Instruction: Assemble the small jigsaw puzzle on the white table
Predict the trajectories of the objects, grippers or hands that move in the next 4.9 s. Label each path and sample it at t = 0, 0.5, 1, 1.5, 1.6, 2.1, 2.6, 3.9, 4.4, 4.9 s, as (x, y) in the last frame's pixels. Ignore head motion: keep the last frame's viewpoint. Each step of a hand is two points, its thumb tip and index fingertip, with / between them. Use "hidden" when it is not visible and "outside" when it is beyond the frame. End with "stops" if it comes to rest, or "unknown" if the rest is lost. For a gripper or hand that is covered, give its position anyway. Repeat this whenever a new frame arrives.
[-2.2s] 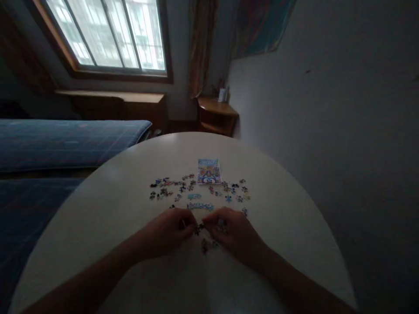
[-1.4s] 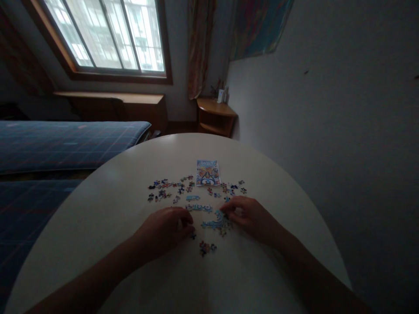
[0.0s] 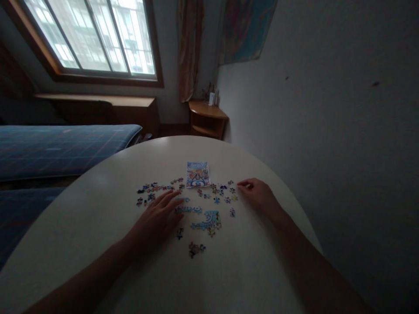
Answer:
blue multicolored puzzle piece: (232, 190) (232, 190) hidden hidden hidden (231, 189) (232, 188) (191, 211) (183, 221) (181, 225)
left hand: (181, 213)/(185, 201) (181, 214)/(185, 202) (182, 215)/(186, 203) (182, 215)/(187, 203) (182, 216)/(187, 204) (182, 216)/(187, 204) (183, 218)/(191, 205) (175, 237)/(179, 233) (175, 238)/(179, 236) (172, 236)/(175, 237)
right hand: (240, 186)/(238, 186) (233, 191)/(233, 189) (233, 192)/(231, 187) (234, 192)/(232, 188) (234, 192)/(232, 189) (233, 193)/(230, 187) (233, 193)/(233, 189) (196, 209)/(192, 206) (186, 224)/(179, 221) (185, 225)/(180, 223)

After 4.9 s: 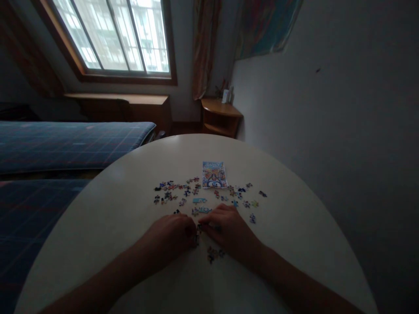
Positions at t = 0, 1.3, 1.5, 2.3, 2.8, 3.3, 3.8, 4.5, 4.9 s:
left hand: (189, 238)/(192, 239) (191, 226)/(192, 227) (190, 227)/(192, 228) (189, 222)/(195, 209) (190, 221)/(198, 210) (191, 219)/(199, 210) (195, 230)/(203, 217) (195, 216)/(202, 203) (195, 214)/(199, 201)
right hand: (202, 227)/(197, 225) (199, 227)/(192, 221) (199, 228)/(193, 223) (204, 234)/(201, 212) (210, 228)/(206, 211) (219, 238)/(209, 216) (229, 233)/(222, 229) (229, 201)/(226, 196) (239, 193)/(231, 187)

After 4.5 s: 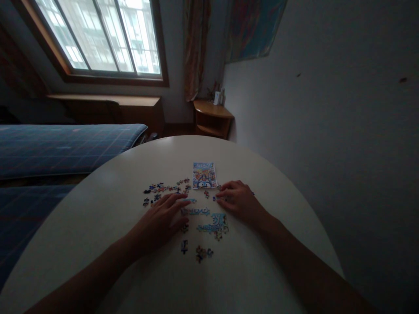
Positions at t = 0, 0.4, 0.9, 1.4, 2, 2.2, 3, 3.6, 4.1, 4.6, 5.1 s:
orange patterned puzzle piece: hidden hidden (222, 186) (223, 187) (224, 183) (219, 193) (199, 212) (201, 215) (198, 222) (200, 235) (202, 239)
left hand: (185, 217)/(192, 203) (185, 214)/(189, 201) (184, 214)/(190, 203) (184, 214)/(190, 203) (185, 213)/(190, 204) (186, 213)/(190, 205) (194, 213)/(197, 210) (198, 219)/(200, 217) (194, 224)/(199, 222) (199, 236)/(200, 236) (200, 238)/(200, 238)
right hand: (219, 200)/(216, 195) (228, 192)/(221, 187) (226, 185)/(223, 182) (224, 188)/(224, 187) (226, 186)/(223, 185) (219, 197)/(217, 192) (200, 211)/(197, 210) (206, 222)/(205, 218) (217, 228)/(211, 216) (216, 231)/(210, 218) (216, 228)/(209, 215)

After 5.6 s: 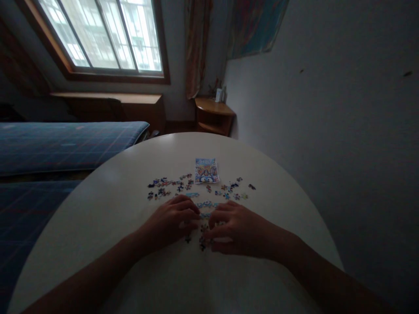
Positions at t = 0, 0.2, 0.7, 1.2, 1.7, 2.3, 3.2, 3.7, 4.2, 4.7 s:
dark red puzzle piece: (203, 243) (203, 242) (204, 239) (205, 240) (204, 250) (204, 252) stops
left hand: (197, 224)/(200, 222) (193, 219)/(197, 214) (197, 230)/(206, 230) (199, 231)/(205, 231) (198, 229)/(205, 233) (202, 242)/(208, 235) (202, 249)/(208, 238) (204, 253)/(208, 239) (195, 234)/(202, 230) (197, 247)/(207, 233)
right hand: (212, 252)/(206, 243) (212, 284)/(200, 253) (216, 286)/(201, 251) (217, 287)/(202, 252) (222, 306)/(201, 265) outside/(201, 268) (225, 271)/(219, 264) (220, 264)/(213, 263) (221, 268)/(208, 261) (224, 254)/(226, 257)

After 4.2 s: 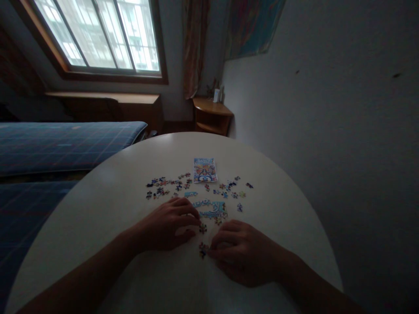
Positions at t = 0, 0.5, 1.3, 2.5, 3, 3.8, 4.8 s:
left hand: (194, 232)/(200, 228) (195, 244)/(205, 230) (196, 242)/(205, 231) (188, 246)/(191, 245) (200, 258)/(198, 249) (197, 248)/(201, 247) (198, 248)/(200, 249)
right hand: (219, 264)/(207, 258) (222, 250)/(224, 253) (217, 269)/(205, 262) (220, 261)/(209, 259) (212, 250)/(212, 252) (210, 252)/(211, 247) (211, 249)/(210, 246)

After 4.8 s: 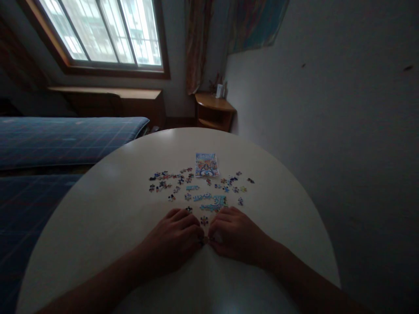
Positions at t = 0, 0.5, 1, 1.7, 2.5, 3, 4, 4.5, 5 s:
blue and orange puzzle piece: (208, 239) (211, 237) (211, 238) (214, 238) (220, 229) (257, 182) (248, 182) (247, 183) hidden
left hand: (199, 239)/(201, 240) (200, 239)/(203, 240) (200, 239)/(203, 240) (199, 239)/(204, 240) (199, 239)/(204, 240) (197, 237)/(203, 238) (193, 236)/(203, 236) (194, 232)/(202, 235) (191, 225)/(198, 227)
right hand: (212, 240)/(211, 238) (216, 245)/(210, 235) (214, 241)/(211, 240) (216, 243)/(213, 240) (223, 233)/(221, 233) (259, 180)/(257, 180) (248, 184)/(249, 183) (247, 184)/(248, 182) (242, 180)/(235, 177)

